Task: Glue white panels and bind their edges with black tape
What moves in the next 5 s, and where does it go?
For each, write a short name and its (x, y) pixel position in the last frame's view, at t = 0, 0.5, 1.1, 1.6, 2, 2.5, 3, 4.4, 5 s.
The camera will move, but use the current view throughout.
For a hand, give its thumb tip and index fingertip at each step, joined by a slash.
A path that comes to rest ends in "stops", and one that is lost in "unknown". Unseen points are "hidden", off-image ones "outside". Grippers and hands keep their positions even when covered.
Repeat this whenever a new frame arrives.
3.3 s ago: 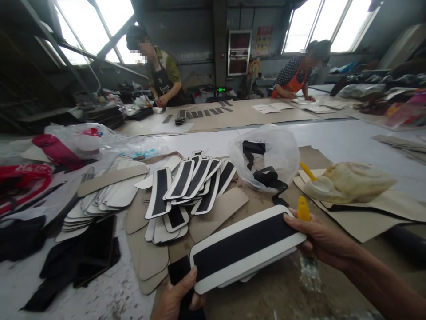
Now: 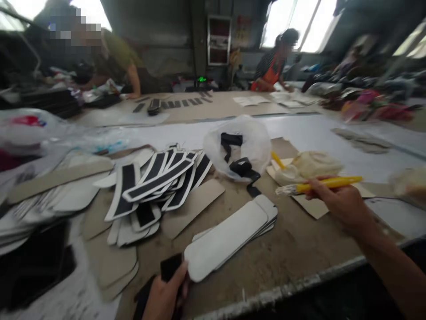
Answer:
yellow-handled glue brush: (318, 185) (228, 245) (257, 227) (280, 213) (252, 246) (222, 247) (207, 255) (201, 239) (251, 218)
bunch of black tape strips: (166, 276) (157, 296) (156, 293) (165, 281) (166, 276) (148, 315) outside (170, 281) (172, 277)
black tape strip: hidden hidden hidden hidden hidden hidden (179, 285) (216, 254) (222, 242)
left hand: (191, 262)/(185, 298) (185, 263)/(187, 285) (186, 265)/(183, 293) (189, 261)/(185, 292) (190, 259)/(186, 286) (166, 279)/(179, 289) (180, 296)/(195, 302) (182, 260)/(179, 275) (188, 254)/(181, 270)
right hand: (306, 181)/(304, 186) (217, 243)/(218, 245) (249, 225)/(249, 226) (270, 212)/(267, 210) (242, 245)/(237, 244) (204, 254)/(209, 262) (182, 269)/(191, 273) (197, 250)/(204, 252) (241, 227)/(248, 230)

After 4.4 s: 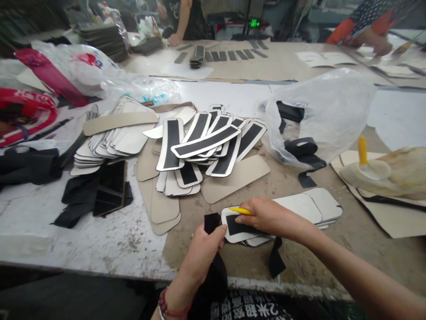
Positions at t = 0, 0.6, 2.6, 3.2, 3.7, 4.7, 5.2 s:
yellow-handled glue brush: (244, 212) (311, 211) (340, 194) (365, 215) (367, 239) (359, 232) (345, 241)
white rounded panel: (273, 216) (273, 216) (262, 216) (279, 223) (272, 231) (257, 226) (265, 228)
bunch of black tape strips: (213, 238) (215, 236) hidden (208, 251) (207, 265) (195, 228) (206, 260)
black tape strip: (260, 231) (265, 223) (255, 214) (274, 218) (268, 226) (252, 223) (264, 226)
right hand: (239, 220)/(245, 224) (294, 215)/(301, 221) (325, 189)/(323, 203) (330, 212)/(336, 222) (333, 229)/(331, 237) (339, 214)/(330, 236) (311, 231)/(316, 234)

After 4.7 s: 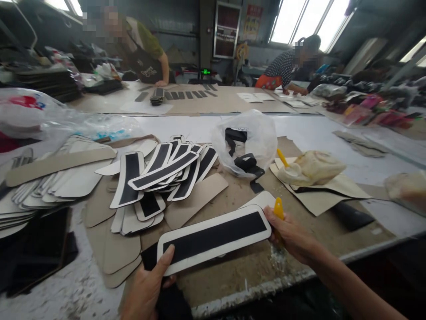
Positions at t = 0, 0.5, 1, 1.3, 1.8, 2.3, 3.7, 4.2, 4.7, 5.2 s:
yellow-handled glue brush: (278, 218) (277, 228) (280, 226) (282, 225) (278, 218) hidden (322, 166) (309, 160) (318, 164) (270, 216)
white rounded panel: (214, 239) (228, 238) (229, 241) (231, 240) (231, 238) (159, 176) (164, 168) stops
bunch of black tape strips: (153, 262) (169, 296) (170, 304) (169, 301) (165, 296) (124, 269) hidden hidden (190, 242) (188, 249)
black tape strip: (214, 238) (228, 237) (229, 241) (231, 240) (231, 238) (159, 176) (164, 168) stops
left hand: (173, 244)/(170, 248) (172, 245)/(168, 251) (168, 247)/(166, 255) (169, 247)/(167, 257) (167, 246)/(168, 265) (123, 218)/(132, 229) unknown
right hand: (263, 208)/(267, 227) (255, 228)/(263, 231) unknown

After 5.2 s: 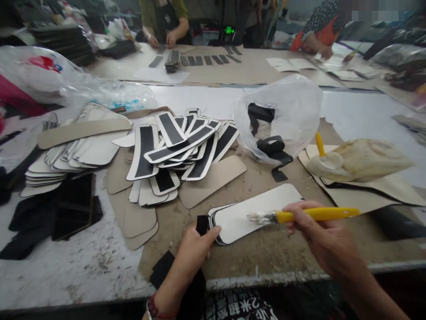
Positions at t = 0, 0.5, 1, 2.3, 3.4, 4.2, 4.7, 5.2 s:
yellow-handled glue brush: (303, 215) (267, 219) (305, 212) (294, 230) (232, 248) (268, 243) (245, 207) (240, 205)
bunch of black tape strips: (202, 229) (201, 230) (201, 227) (190, 228) (191, 277) (189, 262) (200, 236) (202, 231)
black tape strip: hidden hidden hidden hidden hidden (252, 267) (250, 225) (250, 223)
left hand: (220, 226)/(211, 237) (218, 226)/(212, 235) (219, 226)/(209, 239) (206, 220)/(202, 234) (192, 249)/(199, 241) (211, 249)/(210, 253) (215, 228)/(211, 229) (220, 224)/(216, 229)
right hand: (286, 212)/(281, 214) (259, 214)/(258, 216) (291, 208)/(290, 209) (285, 226)/(277, 229) (208, 265)/(211, 251) (249, 255)/(261, 260) (240, 216)/(250, 221) (239, 214)/(245, 219)

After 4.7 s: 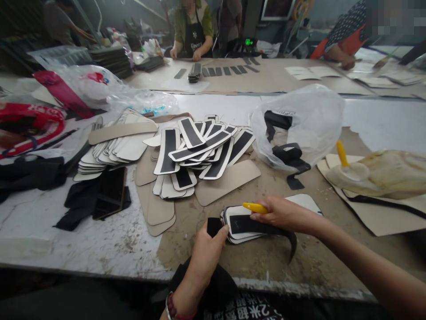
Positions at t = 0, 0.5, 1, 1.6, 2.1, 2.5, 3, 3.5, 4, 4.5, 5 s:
yellow-handled glue brush: (258, 209) (254, 207) (297, 210) (296, 200) (294, 199) (293, 198) (297, 196) (315, 196) (338, 193) (356, 199) (350, 206)
bunch of black tape strips: (214, 231) (216, 226) (211, 228) (215, 225) (216, 223) (215, 224) (216, 224) (216, 224) (212, 228) (205, 234) (200, 248)
black tape strip: (263, 227) (263, 225) (265, 224) (261, 218) (260, 217) (259, 217) (259, 218) (264, 216) (271, 217) (274, 217) (270, 221)
left hand: (228, 225)/(224, 227) (233, 222)/(229, 226) (229, 224)/(223, 235) (232, 223)/(220, 241) (232, 222)/(220, 240) (231, 222)/(218, 242) (232, 224)/(219, 243) (232, 224)/(222, 240) (231, 225)/(221, 236) (223, 226)/(217, 237) (214, 230)/(208, 234)
right hand: (254, 217)/(263, 222) (252, 215)/(258, 220) (289, 216)/(294, 221) (293, 204)/(297, 203) (291, 204)/(294, 202) (290, 204)/(294, 202) (290, 203)/(300, 200) (307, 197)/(308, 200) (313, 196)/(329, 207) (321, 195)/(332, 203) (324, 194)/(324, 200)

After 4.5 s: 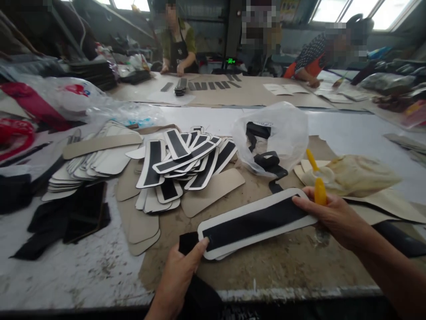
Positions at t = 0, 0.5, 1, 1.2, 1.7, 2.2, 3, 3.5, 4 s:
yellow-handled glue brush: (321, 200) (317, 207) (307, 200) (304, 203) (305, 206) (310, 217) (307, 215) hidden hidden
white rounded panel: (256, 223) (252, 229) (240, 230) (238, 233) (238, 231) (244, 228) (251, 224) (223, 198) (165, 142)
bunch of black tape strips: (190, 247) (183, 264) (179, 243) (177, 242) (179, 241) (185, 246) (184, 277) (141, 241) (146, 259)
black tape strip: (256, 223) (253, 227) (239, 229) (237, 232) (237, 230) (244, 226) (251, 223) (222, 197) (165, 142)
left hand: (208, 237)/(202, 250) (198, 242)/(193, 247) (196, 232)/(193, 241) (197, 231)/(193, 235) (198, 230)/(196, 230) (196, 226)/(197, 231) (192, 233)/(192, 235) (156, 215)/(156, 225) (169, 227)/(168, 232)
right hand: (293, 199)/(304, 205) (295, 198)/(298, 203) (284, 201)/(292, 211) (284, 205)/(291, 213) (284, 207)/(293, 216) (293, 204)/(294, 213) (288, 204)/(289, 213) unknown

